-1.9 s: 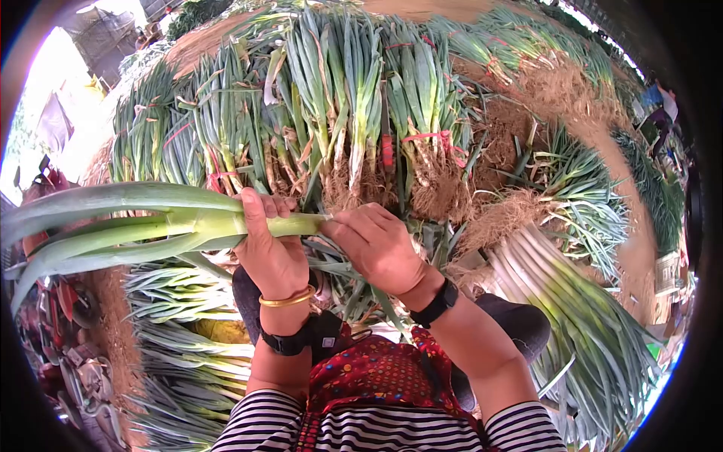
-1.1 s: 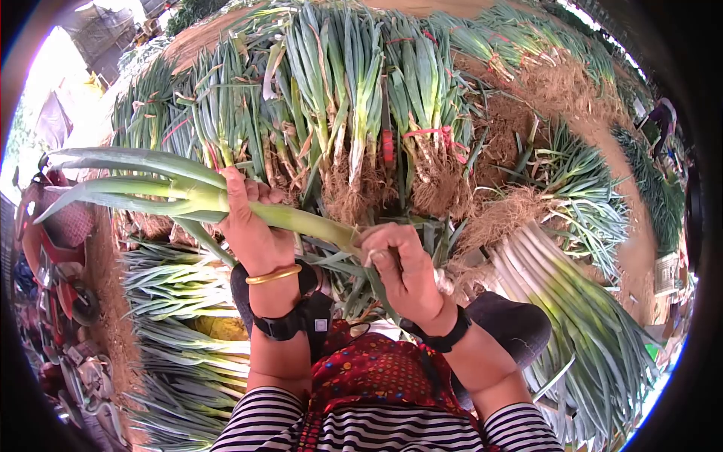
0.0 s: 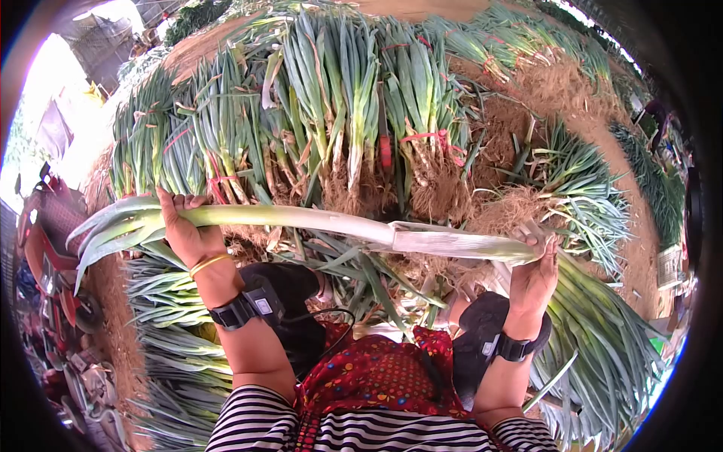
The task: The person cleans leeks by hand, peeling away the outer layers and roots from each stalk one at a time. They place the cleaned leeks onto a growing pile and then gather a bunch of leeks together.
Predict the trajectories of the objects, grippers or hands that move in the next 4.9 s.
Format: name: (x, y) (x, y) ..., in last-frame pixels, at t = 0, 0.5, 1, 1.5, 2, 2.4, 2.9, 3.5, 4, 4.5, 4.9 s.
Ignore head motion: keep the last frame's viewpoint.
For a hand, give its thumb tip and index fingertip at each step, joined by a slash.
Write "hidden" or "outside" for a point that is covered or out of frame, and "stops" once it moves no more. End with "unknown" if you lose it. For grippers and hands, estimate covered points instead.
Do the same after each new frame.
leek with long white stalk: (265, 215) (242, 211) (208, 194) (253, 209) (268, 205) (247, 215) (249, 222) (249, 234) (253, 235) (253, 244) (252, 249)
left hand: (156, 190)/(168, 197) (159, 166)/(167, 176) (129, 178)/(138, 182) (152, 194)/(168, 198) (163, 184)/(171, 184) (147, 190)/(159, 190) (143, 194)/(160, 195) (148, 194)/(169, 199) (160, 190)/(184, 193) (167, 187)/(193, 199) (168, 191)/(198, 198)
right hand: (551, 240)/(546, 230) (421, 293)/(422, 282) (415, 289)/(416, 253) (387, 228)/(384, 199) (445, 178)/(437, 176) (447, 201)/(451, 181) (393, 235)/(387, 227) (395, 246)/(396, 243) (388, 258)/(389, 250) (375, 276)/(376, 269) (374, 277)/(375, 273)

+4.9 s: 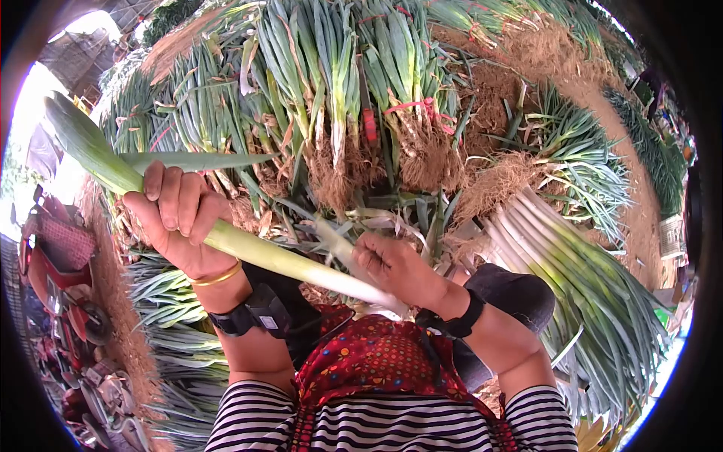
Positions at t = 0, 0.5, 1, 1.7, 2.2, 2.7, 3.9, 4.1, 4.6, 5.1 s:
leek with long white stalk: (232, 241) (224, 247) (207, 274) (112, 344) (205, 341) stops
thick leek with broad leaves: (339, 106) (339, 106) (339, 106) (339, 106) (339, 106) (339, 106) (339, 103) (335, 97) (312, 105) (302, 136)
left hand: (124, 198)/(150, 200) (120, 230)/(143, 229) (88, 295)/(120, 299) (82, 338)/(86, 342) (271, 351)/(268, 346) (234, 316)/(232, 313) (300, 145)/(305, 143) (296, 144)/(299, 142) (295, 131)/(299, 127) (312, 190)/(302, 151)
right hand: (355, 259)/(357, 255) (416, 210)/(414, 218) (445, 200)/(440, 205) (427, 250)/(427, 246) (400, 269)/(398, 265) (393, 250)/(394, 243) (332, 168)/(349, 155) (323, 163)/(342, 158) (316, 227)/(327, 200) (451, 263)/(453, 219)

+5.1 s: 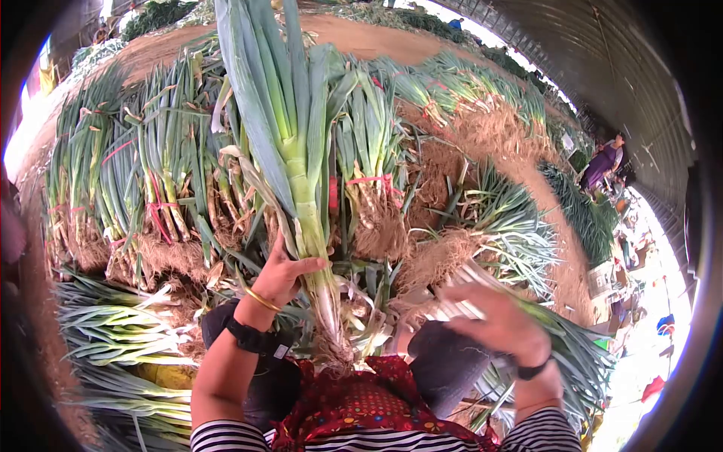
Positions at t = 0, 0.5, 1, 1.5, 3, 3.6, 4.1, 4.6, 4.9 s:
thick leek with broad leaves: (305, 203) (334, 204) (321, 193) (323, 194) (322, 209) (288, 242) (274, 241) (283, 245) (284, 247)
left hand: (323, 261)/(309, 220) (343, 265)/(336, 221) (332, 258)/(312, 210) (334, 257)/(317, 212) (319, 241)/(308, 212) (294, 226)/(288, 218) (273, 221)/(275, 223) (287, 216)/(284, 226) (283, 217)/(281, 230)
right hand: (454, 322)/(450, 291) (359, 206)/(358, 190) (324, 209)/(318, 202) (327, 231)/(325, 191) (343, 225)/(333, 227) (335, 245)/(344, 247) (372, 235)/(382, 229) (368, 280)/(375, 282) (367, 282)/(374, 283)

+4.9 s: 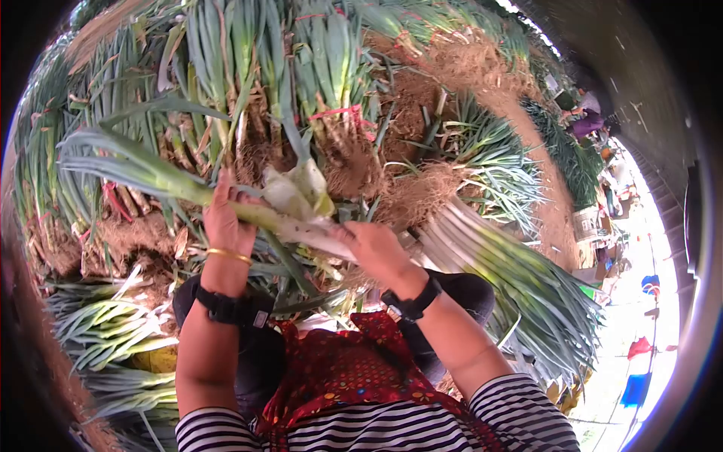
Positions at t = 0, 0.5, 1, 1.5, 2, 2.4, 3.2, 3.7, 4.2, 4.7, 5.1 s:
thick leek with broad leaves: (232, 206) (206, 215) (210, 215) (192, 218) (167, 232) (136, 271) (176, 402) (56, 222) (160, 245) (156, 256) (163, 253)
left hand: (224, 170)/(225, 186) (201, 180)/(211, 186) (204, 182)/(208, 195) (184, 189)/(203, 180) (158, 190)/(167, 208) (136, 220)/(134, 227) outside/(120, 413) unknown
right hand: (334, 236)/(344, 235) (336, 251)/(339, 239) (339, 258)/(344, 262) (324, 284)/(318, 271) (347, 275)/(330, 266) (363, 275)/(332, 273) (355, 379)/(333, 392) (362, 285)/(361, 285) (343, 277)/(335, 250) (349, 280)/(343, 274) (340, 286)/(333, 286)

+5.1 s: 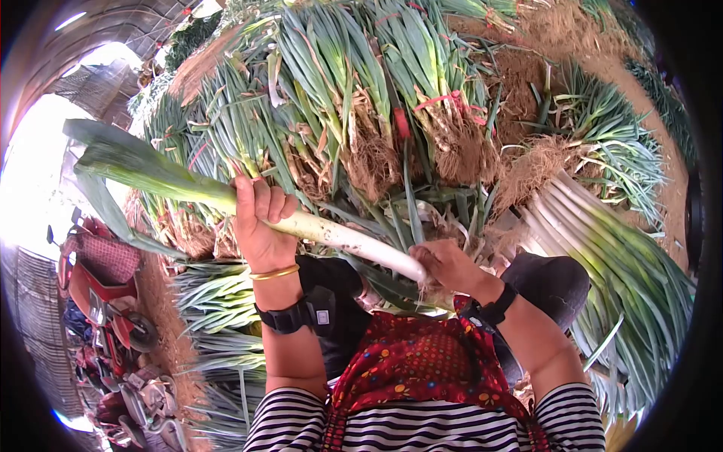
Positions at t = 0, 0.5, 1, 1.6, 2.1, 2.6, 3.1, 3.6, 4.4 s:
thick leek with broad leaves: (254, 207) (264, 186) (280, 202) (273, 208) (256, 204) (322, 208) (315, 216) (283, 226) (212, 228)
long bent green leek leaf: hidden hidden hidden hidden hidden hidden (281, 72) (404, 62) hidden
left hand: (235, 181)/(243, 192) (245, 176)/(269, 157) (262, 175)/(273, 171) (248, 183)/(264, 178) (212, 191)/(230, 178) (292, 194)/(305, 180) (282, 211)/(305, 178) (253, 195)/(269, 195) (157, 218)/(179, 179)
right hand: (415, 251)/(414, 254) (442, 212)/(444, 204) (363, 237)/(364, 201) (383, 239)/(382, 198) (457, 226)/(461, 204) (334, 207)/(345, 197) (350, 188)/(347, 202) (416, 165)/(406, 181) (395, 339)/(396, 303)

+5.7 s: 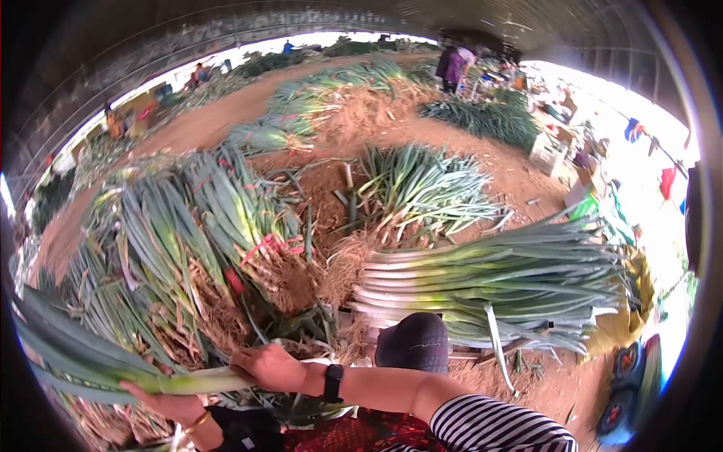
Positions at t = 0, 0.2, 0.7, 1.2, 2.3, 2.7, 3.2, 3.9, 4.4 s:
thick leek with broad leaves: (164, 385) (168, 384) (148, 377) (145, 372) (147, 381) (140, 387) (121, 387) (134, 391) (138, 388)
left hand: (123, 385)/(130, 360) (127, 388)/(134, 355) (107, 384)/(111, 342) (98, 377)/(110, 339) (141, 371)/(144, 375) (126, 376)/(134, 383) (103, 389)/(106, 373) (129, 387)/(123, 380) (130, 370)/(132, 371)
right hand: (243, 371)/(240, 363) (242, 365)/(242, 357) (255, 372)/(263, 371) (265, 374)/(272, 376) (280, 385)/(282, 390) (292, 389)/(298, 391) (298, 408)/(311, 413) (304, 404)/(310, 401) (296, 389)/(297, 391)

